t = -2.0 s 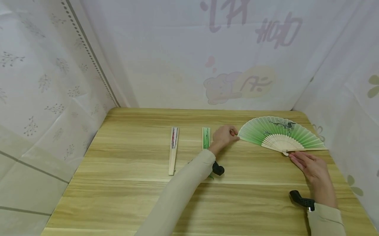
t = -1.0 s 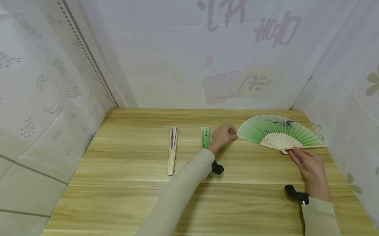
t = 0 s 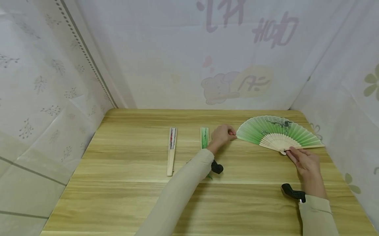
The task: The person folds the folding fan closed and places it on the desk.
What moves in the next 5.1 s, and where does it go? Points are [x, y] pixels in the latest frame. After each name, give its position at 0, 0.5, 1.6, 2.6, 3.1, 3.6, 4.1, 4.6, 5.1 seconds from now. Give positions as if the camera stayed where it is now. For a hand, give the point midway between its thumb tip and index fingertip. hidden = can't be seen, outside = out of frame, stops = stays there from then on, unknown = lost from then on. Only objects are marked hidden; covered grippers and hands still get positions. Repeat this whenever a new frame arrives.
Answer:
green folding fan with bamboo ribs: [280, 134] [280, 134] [254, 120] [219, 119] [215, 119] [211, 118] stops
left hand: [232, 137] [232, 136] [203, 123] [167, 127] [162, 128] [160, 127] [160, 122] [161, 121] [163, 119]
right hand: [288, 148] [288, 148] [262, 138] [230, 137] [227, 137] [222, 135] stops

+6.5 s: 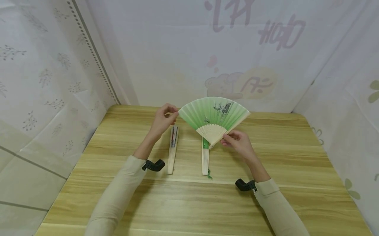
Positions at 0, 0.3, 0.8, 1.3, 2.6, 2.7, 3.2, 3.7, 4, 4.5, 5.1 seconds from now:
green folding fan with bamboo ribs: [213, 121] [213, 122] [213, 122] [213, 124] [211, 125] [211, 125] [211, 126] stops
left hand: [173, 112] [174, 112] [177, 109] [181, 108] [185, 107] [186, 107] [189, 107] [193, 107] [196, 107] stops
right hand: [219, 137] [218, 137] [217, 138] [216, 139] [213, 140] [212, 139] [212, 140] [209, 140] stops

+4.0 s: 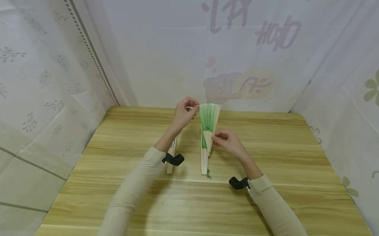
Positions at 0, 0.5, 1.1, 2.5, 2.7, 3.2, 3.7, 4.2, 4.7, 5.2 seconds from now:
left hand: [194, 106] [194, 106] [195, 104] [195, 106] [195, 107] [195, 111] [197, 112] [202, 120] stops

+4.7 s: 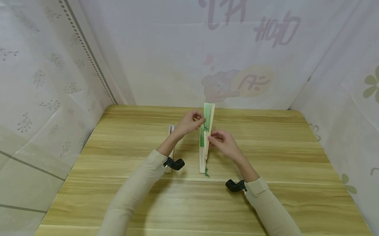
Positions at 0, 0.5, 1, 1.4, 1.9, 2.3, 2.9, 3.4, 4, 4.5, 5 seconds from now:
green folding fan with bamboo ribs: [208, 129] [208, 129] [207, 129] [208, 131] [214, 133] [222, 135] [229, 142] [230, 144] [230, 147] stops
left hand: [200, 119] [199, 120] [200, 119] [201, 130] [206, 138] [215, 140] [222, 147] [223, 151] [223, 154] stops
right hand: [204, 138] [204, 138] [202, 137] [204, 137] [212, 137] [221, 139] [228, 145] [230, 149] [230, 153] stops

